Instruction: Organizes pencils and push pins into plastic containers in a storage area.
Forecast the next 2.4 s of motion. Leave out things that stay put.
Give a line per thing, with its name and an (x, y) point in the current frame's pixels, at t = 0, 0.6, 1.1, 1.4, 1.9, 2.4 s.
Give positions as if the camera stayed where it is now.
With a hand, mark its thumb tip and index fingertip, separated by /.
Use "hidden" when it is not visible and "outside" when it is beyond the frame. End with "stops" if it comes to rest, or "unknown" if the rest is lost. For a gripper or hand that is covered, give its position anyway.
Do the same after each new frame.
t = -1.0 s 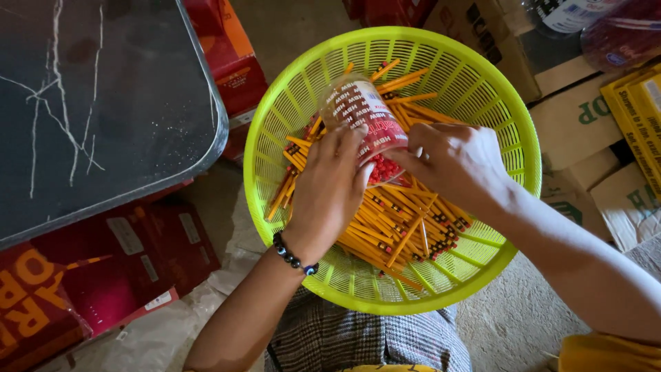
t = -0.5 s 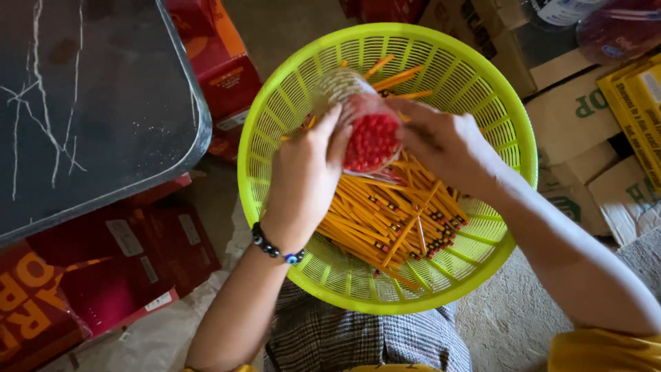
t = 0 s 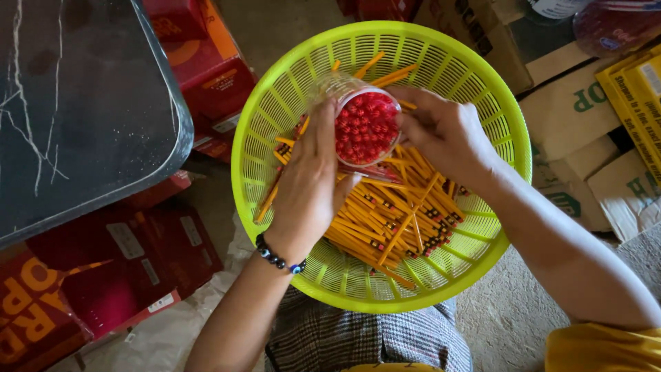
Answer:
clear plastic jar of red pens: (359, 122) (354, 125) (357, 123) (385, 109) (638, 34) outside
left hand: (355, 169)/(327, 100) (349, 165)/(321, 106) (354, 165)/(322, 99) (377, 166)/(345, 70) (602, 100)/outside (638, 53)/outside
right hand: (400, 121)/(392, 93) (392, 144)/(388, 98) (379, 155)/(385, 84) (409, 151)/(422, 63) (570, 105)/outside (612, 62)/outside

